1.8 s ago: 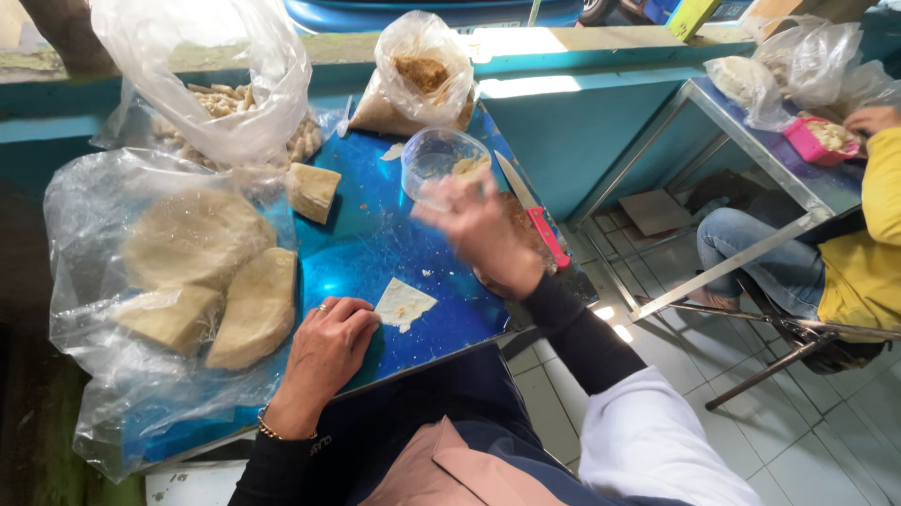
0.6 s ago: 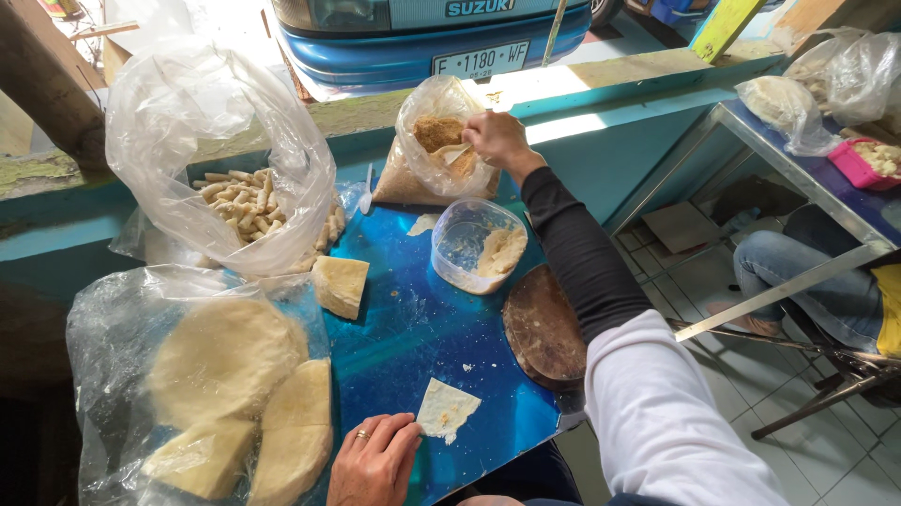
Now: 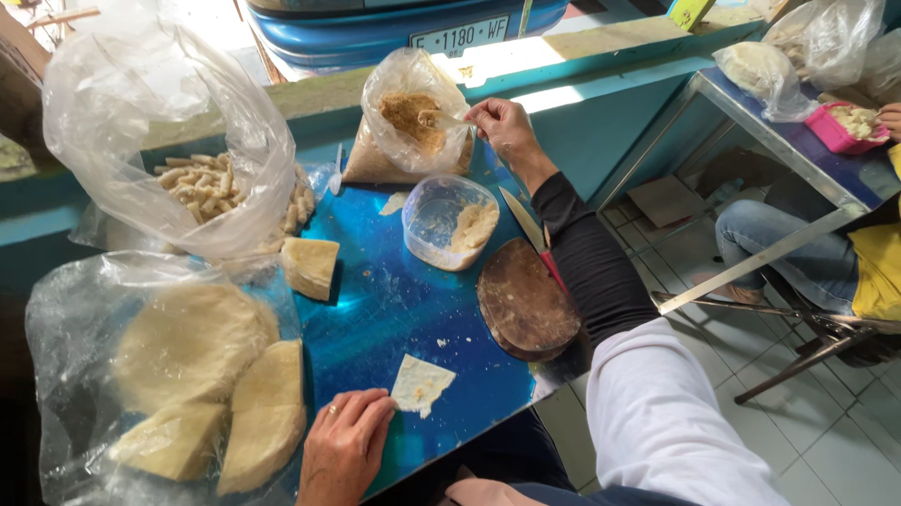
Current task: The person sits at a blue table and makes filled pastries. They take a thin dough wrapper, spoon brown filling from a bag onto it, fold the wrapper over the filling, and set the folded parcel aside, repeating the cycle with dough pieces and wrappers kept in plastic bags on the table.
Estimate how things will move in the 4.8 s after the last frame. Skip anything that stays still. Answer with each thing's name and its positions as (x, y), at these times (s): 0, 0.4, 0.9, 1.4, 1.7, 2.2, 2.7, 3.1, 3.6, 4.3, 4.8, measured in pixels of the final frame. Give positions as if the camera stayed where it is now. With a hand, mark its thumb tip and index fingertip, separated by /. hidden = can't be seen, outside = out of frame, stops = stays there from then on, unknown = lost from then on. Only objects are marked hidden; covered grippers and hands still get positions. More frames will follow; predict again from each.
small plastic spoon: (445, 119) (432, 117) (424, 130) (440, 138) (447, 250) (417, 351) (425, 354) (424, 358) (435, 322) hidden hidden
left hand: (388, 416)/(387, 403) (387, 415)/(386, 405) (391, 423)/(390, 412) (386, 420)/(387, 408) (384, 414)/(384, 402) (374, 392)/(379, 374) (396, 397)/(412, 364) (396, 396)/(413, 368) (389, 396)/(398, 376) (388, 402)/(392, 379) (387, 383)/(375, 382)
right hand: (470, 110)/(466, 119) (453, 112)/(452, 110) (442, 113)/(436, 117) (475, 135)/(466, 134) (479, 228)/(468, 230) (444, 326)/(437, 325) (451, 338)/(442, 333) (452, 345)/(442, 341) (467, 299)/(458, 296) (414, 105)/(413, 93) (441, 359)/(447, 349)

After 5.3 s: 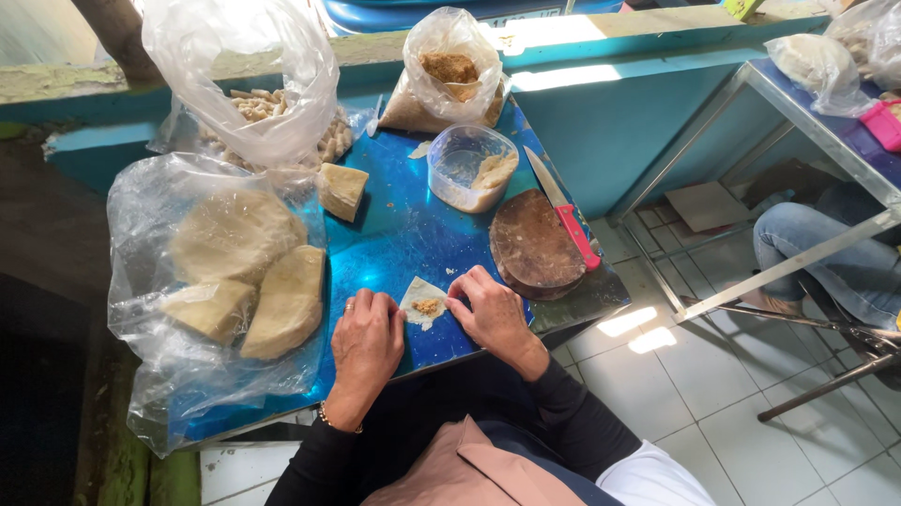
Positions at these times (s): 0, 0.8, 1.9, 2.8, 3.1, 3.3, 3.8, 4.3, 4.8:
thin dough wrapper: (424, 302) (426, 304) (422, 301) (420, 291) stops
left hand: (402, 311)/(391, 313) (407, 309)/(411, 302) (421, 324)/(417, 312) (418, 299)/(414, 296) (416, 291)/(406, 285) (411, 300)/(409, 293) (415, 300)/(412, 300) (419, 300)/(414, 295) (413, 300)/(410, 291)
right hand: (447, 300)/(456, 295) (441, 302)/(437, 286) (438, 320)/(429, 299) (427, 300)/(430, 292) (426, 312)/(427, 300) (424, 302)/(425, 294) (427, 305)/(425, 296) (423, 293)/(426, 288) (422, 290)/(427, 287)

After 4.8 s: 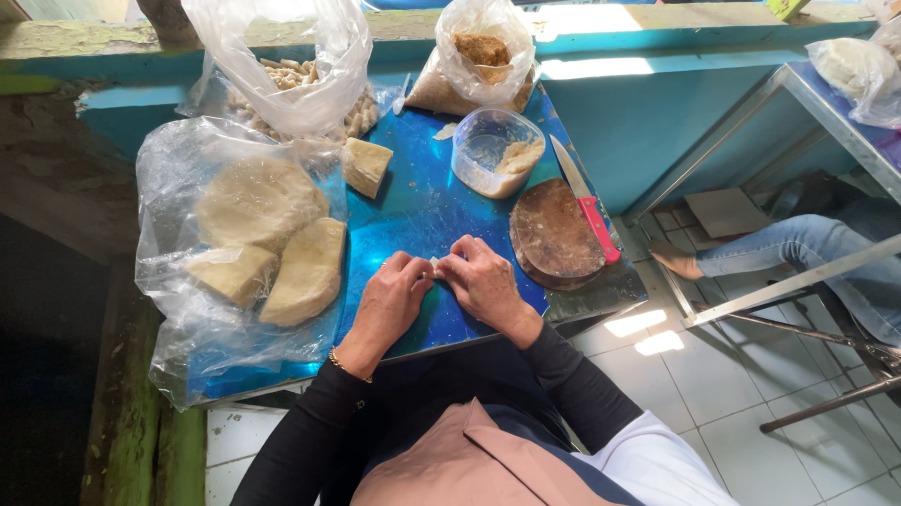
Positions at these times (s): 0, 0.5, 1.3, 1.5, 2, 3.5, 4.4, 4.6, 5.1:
thin dough wrapper: (435, 267) (428, 268) (419, 263) (428, 258) (814, 172) hidden hidden hidden hidden
thin dough wrapper: hidden hidden hidden hidden hidden (359, 152) (441, 206) (443, 248) (437, 270)
left hand: (429, 281)/(426, 273) (429, 278)/(424, 259) (408, 259)/(406, 264) (411, 268)/(408, 264) (417, 267)/(416, 257) (371, 200)/(368, 171) (417, 206)/(420, 183) (432, 241)/(433, 237) (415, 280)/(422, 279)
right hand: (439, 273)/(444, 270) (442, 268)/(438, 261) (428, 272)/(428, 256) (431, 270)/(429, 253) (705, 168)/(723, 153) (364, 144)/(364, 146) (453, 182)/(443, 184) (460, 233)/(451, 230) (465, 281)/(453, 275)

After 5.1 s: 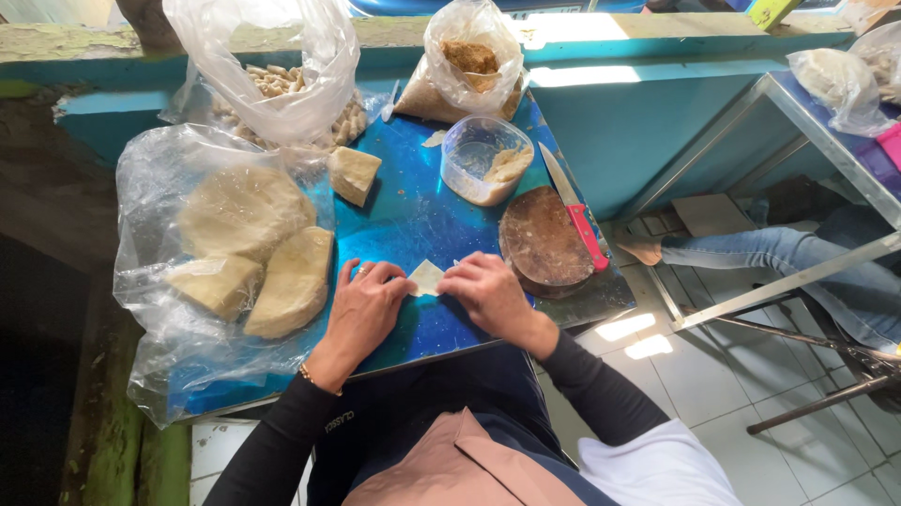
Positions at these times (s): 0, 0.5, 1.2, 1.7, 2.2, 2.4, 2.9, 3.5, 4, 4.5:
left hand: (404, 289)/(411, 287) (411, 305)/(412, 295) (410, 304)/(410, 298) (411, 307)/(410, 300) (411, 308)/(410, 302) (412, 306)/(411, 302) (413, 310)/(411, 306) (414, 310)/(411, 306) (417, 322)/(413, 314) (408, 330)/(407, 322)
right hand: (455, 289)/(442, 283) (511, 193)/(499, 175) (502, 182)/(493, 173) (454, 277)/(420, 268) (459, 274)/(433, 274) (485, 252)/(463, 246) (450, 248)/(426, 244) (475, 255)/(450, 245) (487, 73)/(490, 70) (496, 89)/(489, 94)

